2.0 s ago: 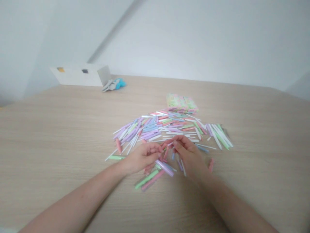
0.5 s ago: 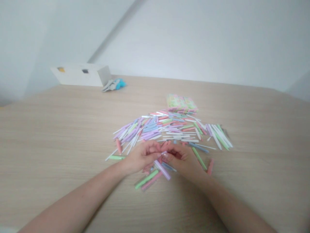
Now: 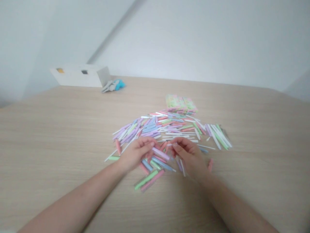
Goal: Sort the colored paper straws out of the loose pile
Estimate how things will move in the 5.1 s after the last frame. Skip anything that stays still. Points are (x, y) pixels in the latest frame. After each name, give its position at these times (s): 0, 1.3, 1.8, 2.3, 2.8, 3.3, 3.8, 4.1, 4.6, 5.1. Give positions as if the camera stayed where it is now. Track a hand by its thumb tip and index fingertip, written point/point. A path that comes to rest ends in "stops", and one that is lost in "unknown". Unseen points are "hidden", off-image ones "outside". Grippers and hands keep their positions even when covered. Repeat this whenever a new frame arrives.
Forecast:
purple pen barrel tube: (161, 154) (161, 145) (163, 146) (163, 146) (153, 135) (152, 133) stops
left hand: (156, 144)/(158, 146) (159, 148)/(163, 147) (161, 151)/(164, 153) (161, 151)/(163, 155) (155, 143)/(159, 140) (154, 140)/(156, 138) stops
right hand: (172, 144)/(171, 144) (174, 143)/(169, 141) (174, 144)/(168, 140) (174, 145)/(167, 137) (188, 136)/(183, 133) (172, 139)/(169, 139) (169, 138)/(166, 137) (166, 138)/(165, 139) (168, 141)/(167, 140) (175, 142)/(172, 143)

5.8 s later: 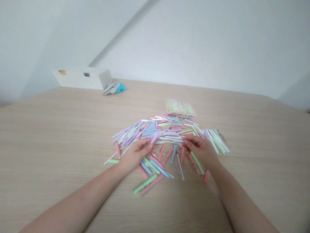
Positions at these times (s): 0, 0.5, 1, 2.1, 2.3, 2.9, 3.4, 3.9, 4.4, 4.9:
purple pen barrel tube: (155, 138) (155, 142) (157, 147) (158, 150) (158, 150) (158, 149) (157, 148) (157, 148) (157, 152) (156, 144)
white pen refill: (172, 142) (180, 139) (173, 146) (174, 148) (175, 148) (175, 146) (173, 144) (174, 144) (173, 147) (169, 139)
left hand: (155, 146)/(157, 143) (154, 146)/(156, 142) (154, 149)/(159, 146) (156, 153)/(161, 148) (156, 153)/(160, 150) (156, 153)/(158, 148) (156, 152)/(155, 148) (156, 153)/(155, 149) (159, 155)/(162, 154) (155, 149)/(156, 146)
right hand: (185, 141)/(182, 140) (194, 139)/(191, 138) (184, 145)/(181, 147) (183, 145)/(183, 150) (183, 146)/(182, 150) (184, 143)/(183, 146) (188, 139)/(185, 140) (185, 143)/(181, 142) (182, 144)/(179, 144) (180, 154)/(181, 156)

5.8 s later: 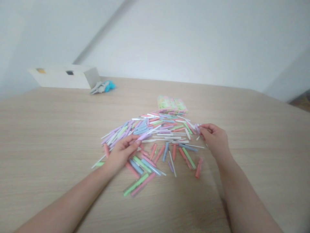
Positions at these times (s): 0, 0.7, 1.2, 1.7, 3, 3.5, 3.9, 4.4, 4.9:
purple pen barrel tube: (143, 137) (143, 136) (143, 135) (142, 135) (146, 145) (148, 146) (150, 148) (150, 155) (154, 162)
white pen refill: (154, 129) (153, 128) (154, 128) (153, 127) (161, 139) (163, 140) (166, 140) (168, 172) (167, 170)
purple pen cap: hidden hidden hidden hidden (184, 130) (181, 138) (192, 134) (173, 152) (168, 169)
left hand: (141, 142)/(143, 139) (141, 140)/(142, 139) (141, 141)/(143, 139) (141, 140)/(142, 138) (145, 148)/(146, 145) (146, 150)/(149, 147) (148, 152)/(152, 150) (148, 159)/(155, 152) (151, 161)/(158, 151)
right hand: (200, 128)/(198, 128) (178, 128)/(173, 126) (165, 131)/(164, 131) (166, 130)/(165, 130) (183, 132)/(182, 130) (178, 138)/(172, 134) (181, 131)/(180, 133) (161, 151)/(155, 153) (156, 167)/(146, 160)

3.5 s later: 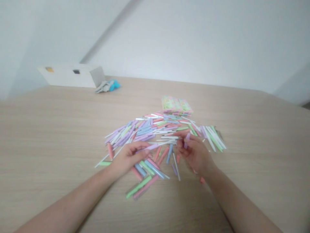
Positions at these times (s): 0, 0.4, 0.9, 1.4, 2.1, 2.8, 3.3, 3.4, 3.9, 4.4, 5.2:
purple pen barrel tube: (152, 148) (153, 149) (153, 158) (158, 165) (162, 154) (162, 170) (166, 171) (170, 170) (175, 166) (177, 166) (170, 163)
white pen refill: (167, 142) (171, 142) (172, 177) (171, 174) (169, 171) (181, 183) (187, 186) (191, 185) (196, 182) (198, 181) (185, 178)
purple pen cap: (187, 140) (199, 137) (179, 155) (173, 173) (176, 148) (168, 154) hidden hidden hidden hidden (171, 150)
left hand: (150, 152)/(153, 149) (151, 154)/(155, 152) (152, 162)/(159, 155) (154, 164)/(162, 153) (159, 168)/(167, 155) (151, 148)/(159, 149) (155, 154)/(161, 157) (156, 156)/(162, 156) (155, 164)/(160, 156) (160, 166)/(164, 160) (158, 157)/(159, 157)
right hand: (183, 140)/(177, 136) (187, 134)/(185, 135) (166, 155)/(159, 156) (160, 171)/(150, 163) (164, 145)/(163, 152) (158, 157)/(163, 165) (157, 164)/(162, 175) (158, 163)/(164, 174) (164, 158)/(170, 170) (164, 160)/(171, 170) (162, 152)/(168, 168)

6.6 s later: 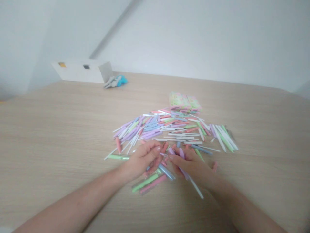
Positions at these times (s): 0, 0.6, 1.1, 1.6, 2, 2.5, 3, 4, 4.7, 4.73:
purple pen barrel tube: (179, 164) (178, 162) (178, 162) (177, 161) (176, 163) (175, 167) (175, 168) (173, 170) (172, 163) (171, 162)
white pen refill: (194, 184) (192, 184) (192, 184) (190, 184) (197, 185) (195, 186) (195, 186) (195, 188) (205, 224) (205, 224)
purple pen cap: (182, 153) (181, 152) (183, 153) (182, 154) (184, 155) (182, 157) (182, 158) (180, 160) (178, 151) (177, 151)
small thin purple pen insert: (163, 154) (165, 154) (164, 154) (164, 153) (160, 148) (161, 153) (162, 156) hidden hidden hidden
left hand: (161, 148)/(161, 155) (162, 151)/(169, 152) (163, 152)/(170, 153) (162, 151)/(169, 152) (156, 144)/(162, 146) (159, 151)/(165, 153) (160, 155)/(165, 155) (164, 159)/(163, 155) (166, 153)/(168, 149) (166, 153)/(167, 149)
right hand: (169, 154)/(179, 173) (167, 153)/(176, 170) (169, 154)/(175, 168) (168, 153)/(173, 165) (171, 156)/(170, 167) (168, 158)/(172, 172) (167, 158)/(173, 173) (166, 163)/(177, 178) (166, 149)/(167, 166) (166, 149)/(167, 166)

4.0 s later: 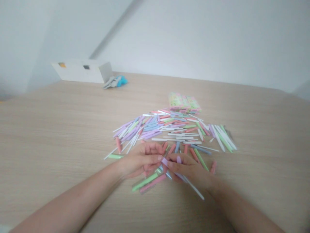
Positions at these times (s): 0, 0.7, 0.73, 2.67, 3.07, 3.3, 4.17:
purple pen barrel tube: (172, 169) (171, 163) (170, 162) (162, 154) (160, 151) (158, 148) (161, 152)
white pen refill: (193, 187) (203, 222) (203, 222) hidden hidden (197, 180) (193, 148)
purple pen cap: (179, 160) (177, 150) (176, 150) hidden hidden (210, 163) (204, 155)
left hand: (163, 158)/(163, 155) (166, 153)/(167, 149) (166, 152)/(167, 149) (163, 151)/(163, 148) (160, 146)/(163, 144) (157, 144)/(161, 143) (163, 155)/(171, 147)
right hand: (165, 162)/(176, 177) (165, 149)/(166, 165) (165, 149)/(166, 165) unknown

